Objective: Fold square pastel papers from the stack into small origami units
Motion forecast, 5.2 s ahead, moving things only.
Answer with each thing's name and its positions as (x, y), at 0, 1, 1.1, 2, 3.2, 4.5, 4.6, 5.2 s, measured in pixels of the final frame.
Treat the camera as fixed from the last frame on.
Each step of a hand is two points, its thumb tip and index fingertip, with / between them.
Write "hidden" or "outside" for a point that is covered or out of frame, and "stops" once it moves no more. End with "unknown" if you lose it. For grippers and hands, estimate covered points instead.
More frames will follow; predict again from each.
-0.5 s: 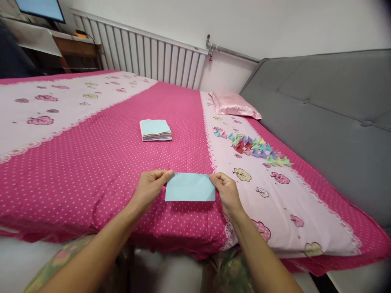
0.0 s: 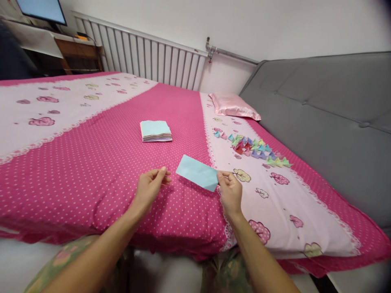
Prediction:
light blue origami paper: (197, 173) (184, 190) (185, 191) (182, 185) (185, 184) (190, 176) (186, 179) (184, 177)
left hand: (168, 168)/(171, 175) (180, 181)/(187, 178) (181, 182)/(188, 179) (177, 179)/(183, 174) (176, 178)/(182, 177) (191, 187)/(192, 179) (191, 186)/(193, 178) (173, 172)/(176, 171)
right hand: (220, 174)/(217, 174) (197, 192)/(187, 188) (196, 192)/(188, 188) (198, 187)/(196, 176) (203, 185)/(201, 173) (199, 186)/(203, 180) (195, 188)/(202, 181) (193, 189)/(196, 181)

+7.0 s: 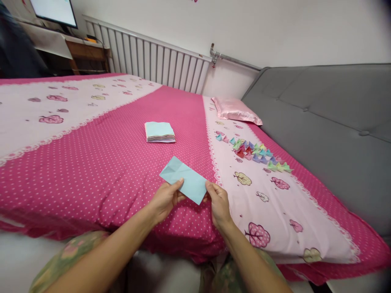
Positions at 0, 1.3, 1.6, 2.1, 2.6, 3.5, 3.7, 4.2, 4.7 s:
light blue origami paper: (185, 180) (184, 178) (187, 176) (188, 175) (186, 173) (187, 174) (185, 173) (185, 172) (194, 184)
left hand: (186, 180)/(189, 177) (185, 182)/(190, 179) (193, 192)/(198, 187) (193, 188)/(198, 188) (189, 182)/(193, 186) (189, 183)/(186, 189) (186, 181)/(183, 188) (184, 178)/(183, 185) (190, 188)/(186, 197)
right hand: (207, 182)/(203, 193) (196, 195)/(193, 189) (197, 190)/(194, 189) (200, 187)/(206, 191) (200, 187)/(207, 181) (195, 190)/(196, 190) (195, 190)/(197, 188) (198, 187)/(197, 183) (196, 190)/(195, 188)

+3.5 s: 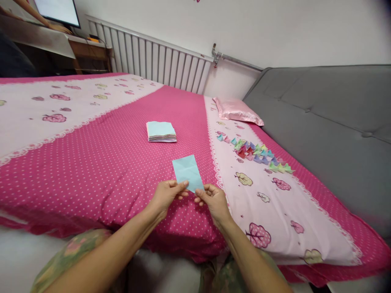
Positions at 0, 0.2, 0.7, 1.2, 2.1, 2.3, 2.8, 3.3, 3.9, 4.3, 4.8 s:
light blue origami paper: (188, 173) (187, 173) (186, 172) (195, 184) (220, 133) (208, 136) (201, 136) (204, 139) (206, 140) (209, 144) (209, 145)
left hand: (190, 183)/(188, 188) (188, 180)/(184, 188) (185, 177)/(185, 185) (192, 187)/(187, 196) (202, 114)/(213, 138) (203, 119)/(209, 130) (198, 132)/(201, 133) (204, 133)/(207, 136) (207, 137)/(210, 143) (210, 140)/(209, 148) (211, 141)/(209, 149)
right hand: (196, 189)/(197, 190) (197, 189)/(199, 188) (199, 187)/(198, 183) (198, 190)/(196, 188) (218, 127)/(218, 125) (209, 131)/(209, 130) (212, 131)/(211, 126) (204, 134)/(204, 134) (207, 133)/(206, 137) (207, 134)/(207, 138) (211, 130)/(210, 132)

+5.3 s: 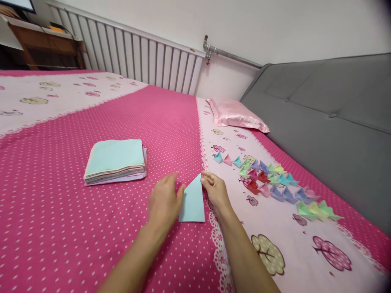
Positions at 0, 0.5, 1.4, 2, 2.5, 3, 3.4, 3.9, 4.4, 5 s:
left hand: (184, 184)/(180, 174) (198, 223)/(201, 198) (207, 222)/(197, 195) (205, 231)/(193, 200) (201, 229)/(188, 207) (181, 193)/(178, 202) (183, 194)/(182, 202) (186, 188)/(185, 191) (189, 189)/(188, 193) (189, 191)/(189, 195)
right hand: (201, 178)/(200, 172) (176, 209)/(178, 185) (179, 194)/(185, 180) (181, 191)/(190, 177) (183, 189)/(192, 176) (185, 187)/(192, 176) (201, 174)/(199, 167) (192, 183)/(190, 179) (191, 185)/(193, 185) (195, 178)/(197, 182)

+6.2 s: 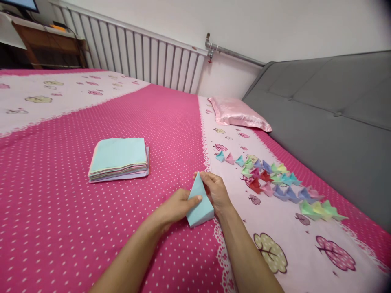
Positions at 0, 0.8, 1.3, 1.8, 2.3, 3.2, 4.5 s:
light blue origami paper: (200, 203) (180, 176) (183, 179) (181, 176) (186, 175) stops
left hand: (205, 197)/(202, 211) (172, 171)/(177, 168) (177, 173)/(183, 171) (178, 175)/(185, 173) (187, 177)/(194, 179) (196, 186)/(196, 188) (195, 185)/(194, 187)
right hand: (201, 172)/(196, 174) (195, 184)/(195, 174) (191, 187)/(187, 181) (191, 186)/(187, 181) (193, 181)/(194, 180) (195, 178)/(202, 171) (205, 175)/(205, 188)

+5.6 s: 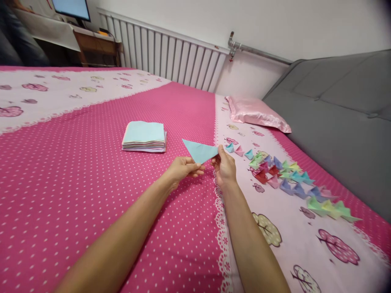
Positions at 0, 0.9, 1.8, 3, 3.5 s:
light blue origami paper: (200, 152) (202, 150) (198, 146) (206, 157) (206, 159)
left hand: (203, 165)/(204, 166) (203, 159)/(204, 159) (199, 155)/(196, 161) (200, 158)/(198, 164) (200, 156)/(197, 166)
right hand: (221, 145)/(216, 156) (200, 154)/(202, 150) (216, 145)/(215, 147) (203, 155)/(201, 154) (201, 153)/(202, 153)

